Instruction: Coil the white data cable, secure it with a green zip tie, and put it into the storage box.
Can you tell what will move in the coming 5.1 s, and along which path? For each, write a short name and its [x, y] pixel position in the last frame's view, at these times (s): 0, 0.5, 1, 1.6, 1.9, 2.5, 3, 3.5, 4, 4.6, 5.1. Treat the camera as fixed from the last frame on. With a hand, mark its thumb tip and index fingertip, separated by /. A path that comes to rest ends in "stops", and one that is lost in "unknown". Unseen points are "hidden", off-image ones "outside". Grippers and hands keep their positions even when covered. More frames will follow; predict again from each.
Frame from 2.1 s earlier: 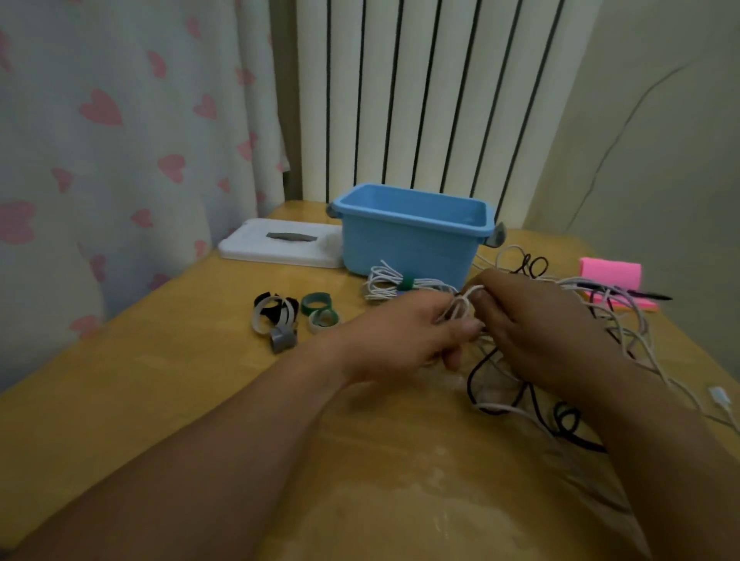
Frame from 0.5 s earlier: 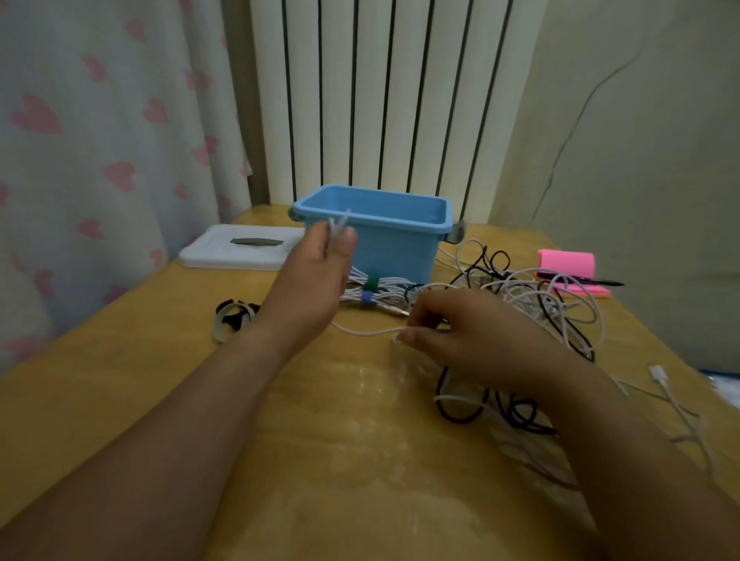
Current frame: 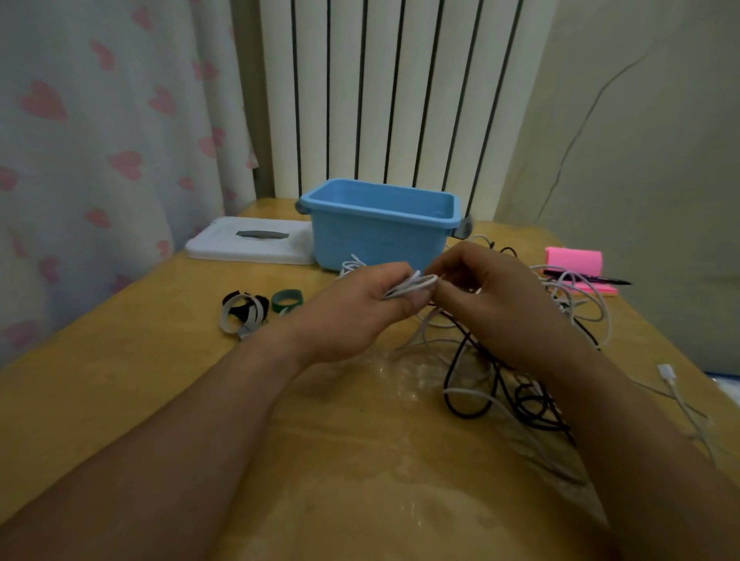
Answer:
white data cable: [410, 285] [354, 227] [397, 254] [383, 252] [398, 264] [391, 255] [271, 196] [306, 199] [337, 219] [382, 244] [306, 195]
black data cable: [515, 398] [515, 398] [515, 398] [515, 398] [515, 398] [515, 398] [515, 398] [515, 398] [515, 398] [515, 398] [547, 407]
tangle of white and black cables: [569, 312] [569, 312] [569, 312] [569, 312] [569, 312] [569, 312] [495, 330] [538, 296] [538, 296] [538, 296] [540, 330]
left hand: [426, 291]/[418, 308] [378, 231]/[373, 252] [430, 256]/[426, 266] [404, 243]/[415, 261] [421, 256]/[429, 311] [421, 253]/[436, 260] [299, 177]/[325, 197] [337, 188]/[360, 210] [368, 213]/[370, 229] [413, 250]/[405, 290] [334, 191]/[352, 227]
right hand: [426, 284]/[430, 280] [460, 275]/[455, 282] [417, 280]/[416, 294] [441, 258]/[441, 272] [459, 246]/[455, 263] [407, 285]/[407, 273] [459, 286]/[472, 303] [393, 339]/[378, 303] [435, 302]/[445, 326] [436, 313]/[436, 308] [456, 277]/[458, 256]

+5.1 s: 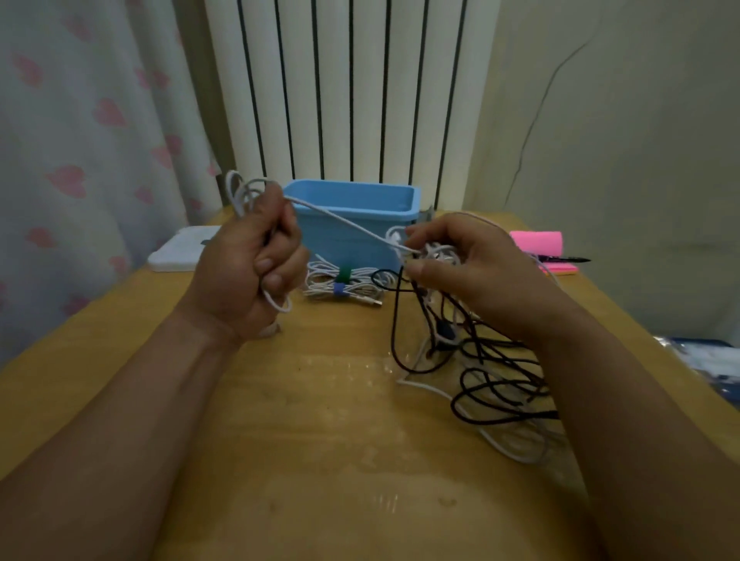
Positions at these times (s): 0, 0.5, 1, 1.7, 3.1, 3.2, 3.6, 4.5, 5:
white data cable: [249, 199] [263, 171] [333, 37] [337, 117] [293, 234] [316, 231] [363, 272] [357, 264] [307, 241]
black data cable: [486, 385] [507, 392] [470, 400] stops
tangle of white and black cables: [468, 312] [479, 316] [516, 303] [508, 312] stops
left hand: [280, 193]/[299, 228] [294, 165]/[312, 198] [360, 17]/[384, 77] [369, 106]/[378, 159] [324, 228]/[335, 243] [344, 232]/[349, 256] [392, 281]/[392, 301] [376, 267]/[392, 306] [329, 225]/[359, 263]
right hand: [409, 268]/[409, 248] [465, 306]/[460, 279] [526, 326]/[510, 244] [514, 132]/[483, 161] [371, 345]/[374, 362] [366, 282]/[355, 290] [355, 219]/[347, 216] [365, 253]/[380, 250] [341, 256]/[346, 259]

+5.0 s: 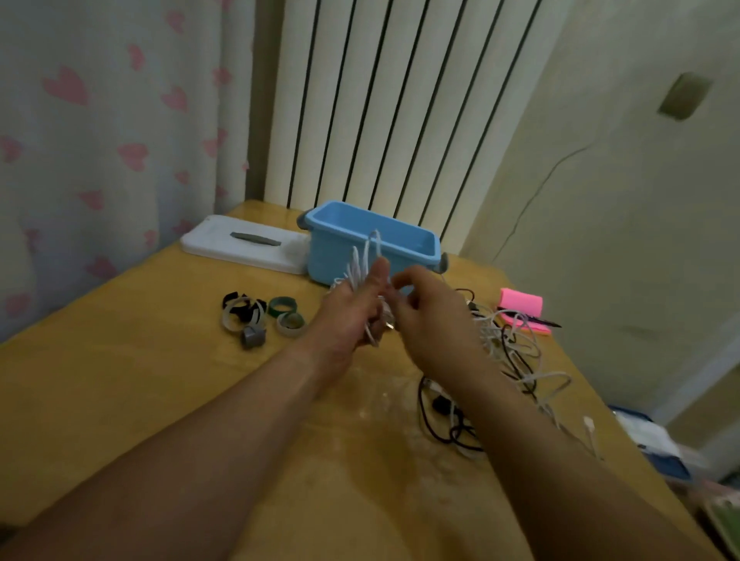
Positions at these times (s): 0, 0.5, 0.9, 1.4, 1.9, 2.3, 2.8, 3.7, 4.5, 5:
white data cable: [363, 268] [289, 242] [395, 305] [354, 263] [382, 279] [300, 225] [406, 304] [383, 278] [419, 295] [390, 281]
left hand: [389, 262]/[400, 296] [310, 241]/[320, 260] [424, 316]/[405, 340] [379, 270]/[388, 293] [405, 286]/[412, 291] [322, 218]/[338, 243] [422, 312]/[420, 324] [413, 278]/[415, 287] [419, 320]/[415, 322] [386, 302]/[388, 316]
right hand: [388, 287]/[390, 290] [394, 329]/[402, 334] [424, 310]/[432, 306] [434, 304]/[431, 306] [392, 306]/[399, 309] [427, 320]/[425, 322] [429, 299]/[433, 291] [400, 301]/[392, 308] [413, 288]/[420, 268] [360, 270]/[377, 257]

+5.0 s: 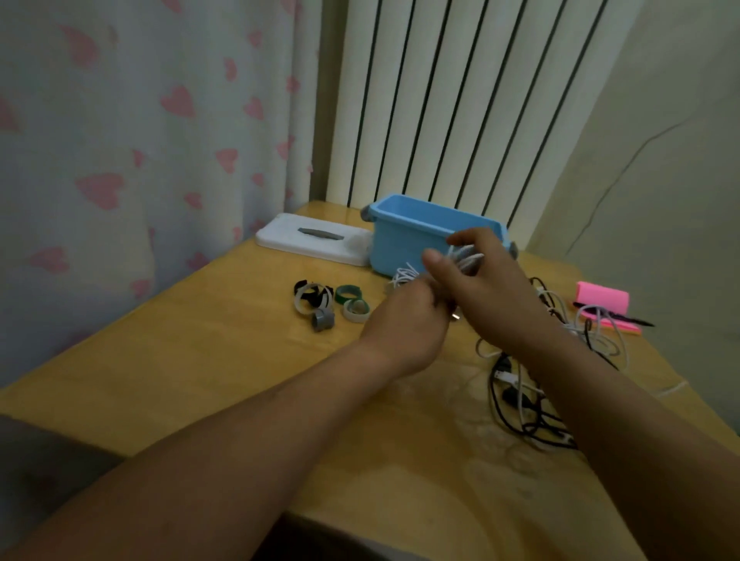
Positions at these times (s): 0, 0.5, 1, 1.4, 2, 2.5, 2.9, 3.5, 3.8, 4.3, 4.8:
white data cable: [460, 263] [277, 211] [311, 218] [431, 235] [443, 260] [470, 270] [467, 259] [455, 255] [467, 255] [480, 255] [485, 256]
green strap tie: [348, 293] [346, 293] [385, 247] [445, 270] [478, 251] [441, 275] [444, 265] [442, 263] [453, 266] [455, 269] hidden
left hand: [456, 284]/[457, 300] [294, 223]/[300, 243] [326, 235]/[327, 249] [442, 249]/[440, 263] [444, 271]/[445, 288] [456, 307]/[460, 319] [441, 259]/[461, 277] [426, 250]/[438, 258] [445, 240]/[468, 269] [457, 240]/[463, 289] [466, 260]/[468, 277]
right hand: [430, 250]/[446, 238] [347, 283]/[346, 282] [387, 252]/[383, 256] [451, 281]/[452, 291] [484, 267]/[475, 272] [459, 280]/[454, 300] [457, 274]/[449, 277] [458, 271]/[451, 265] [468, 268]/[465, 262] [469, 275]/[456, 272] [477, 272]/[469, 273]

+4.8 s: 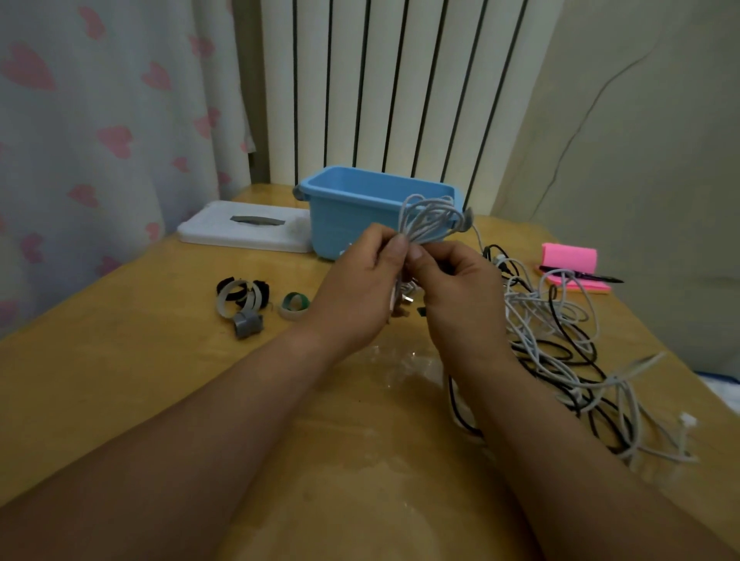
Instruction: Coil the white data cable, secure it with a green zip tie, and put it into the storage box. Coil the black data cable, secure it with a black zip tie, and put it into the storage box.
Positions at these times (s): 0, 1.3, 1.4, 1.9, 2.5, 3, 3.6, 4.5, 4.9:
white data cable: [419, 228] [408, 248] [410, 245] [434, 263] [417, 200] [401, 257] [384, 322] stops
green strap tie: hidden [406, 237] [408, 233] [422, 222] [438, 208] hidden hidden hidden [367, 293]
left hand: [401, 235]/[408, 255] [392, 243]/[409, 272] [398, 240]/[416, 272] [412, 242]/[422, 273] [304, 214]/[320, 222] [317, 210]/[328, 220] [370, 241]/[374, 256] [436, 283]/[430, 302] [536, 415]/[502, 399]
right hand: [417, 248]/[410, 250] [414, 240]/[400, 268] [416, 236]/[393, 269] [424, 232]/[411, 256] [451, 192]/[433, 213] [367, 304]/[361, 296] [402, 247]/[398, 230] [533, 244]/[518, 249] [584, 267]/[567, 279]

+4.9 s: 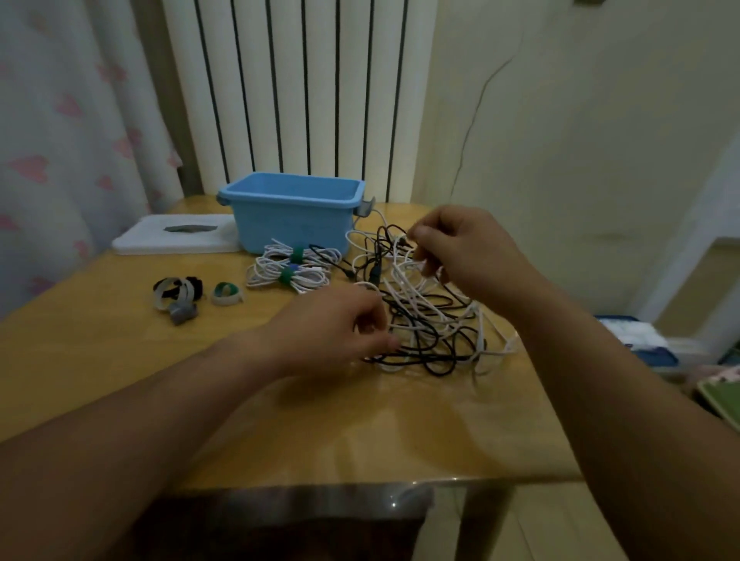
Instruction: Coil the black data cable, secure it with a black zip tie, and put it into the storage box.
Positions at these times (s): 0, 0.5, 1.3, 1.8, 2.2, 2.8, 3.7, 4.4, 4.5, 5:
black data cable: [419, 333] [415, 318] [361, 266] [318, 150] [314, 124] [301, 221] [399, 105] [408, 169] [409, 156] [322, 237]
tangle of white and black cables: [422, 298] [422, 298] [395, 291] [372, 292] stops
left hand: [399, 338]/[380, 333] [381, 270]/[382, 284] [267, 206]/[282, 208] outside [159, 109]/[174, 113] [194, 163]/[205, 163] [284, 140]/[297, 167] [423, 288]/[422, 305] [413, 245]/[424, 264] [192, 116]/[174, 158]
right hand: [421, 229]/[414, 240] [432, 293]/[427, 290] [418, 243]/[411, 267] [338, 176]/[336, 187] [445, 133]/[446, 142] [349, 223]/[347, 211] outside [440, 40]/[421, 47] [457, 29]/[433, 27] [452, 196]/[447, 188]

